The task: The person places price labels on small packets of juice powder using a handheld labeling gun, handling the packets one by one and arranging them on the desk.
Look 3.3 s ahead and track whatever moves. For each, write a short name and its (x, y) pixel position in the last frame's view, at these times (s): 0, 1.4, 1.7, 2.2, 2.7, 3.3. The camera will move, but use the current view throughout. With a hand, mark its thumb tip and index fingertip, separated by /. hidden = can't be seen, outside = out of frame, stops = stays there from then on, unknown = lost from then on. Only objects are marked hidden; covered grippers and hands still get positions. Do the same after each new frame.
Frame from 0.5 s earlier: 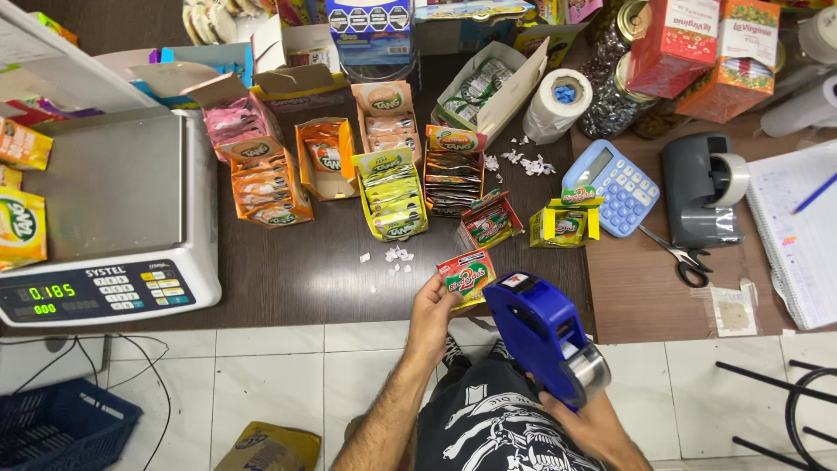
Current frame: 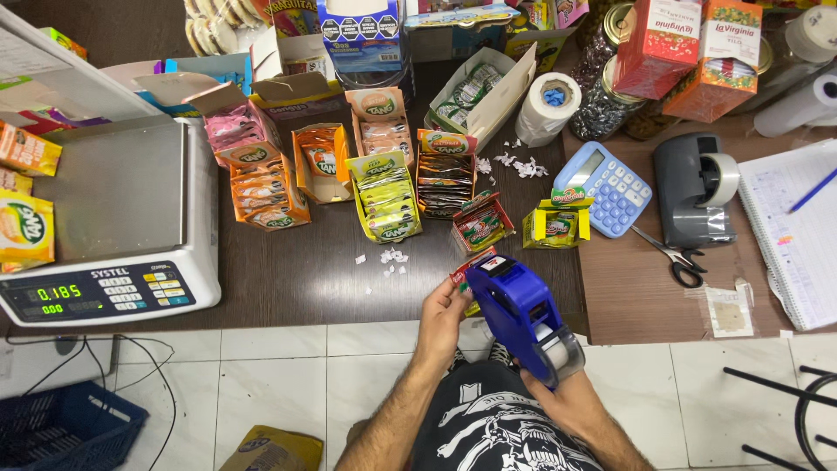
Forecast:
blue price labeling gun: (523, 318) (606, 290) (606, 286) (632, 284) stops
red juice powder packet: (471, 272) (478, 220) hidden hidden hidden hidden
small red display box of juice packets: (481, 224) (481, 224) (478, 219) (484, 221) (482, 242) (472, 254)
left hand: (470, 291)/(478, 270) (467, 241)/(478, 229) (477, 243)/(477, 233) (488, 241)/(454, 207) (478, 267)/(458, 231) (493, 277)/(457, 256)
right hand: (524, 371)/(517, 358) (633, 335)/(647, 288) (636, 327)/(648, 283) (640, 325)/(663, 281) (507, 279)/(504, 238) (559, 240)/(569, 217)

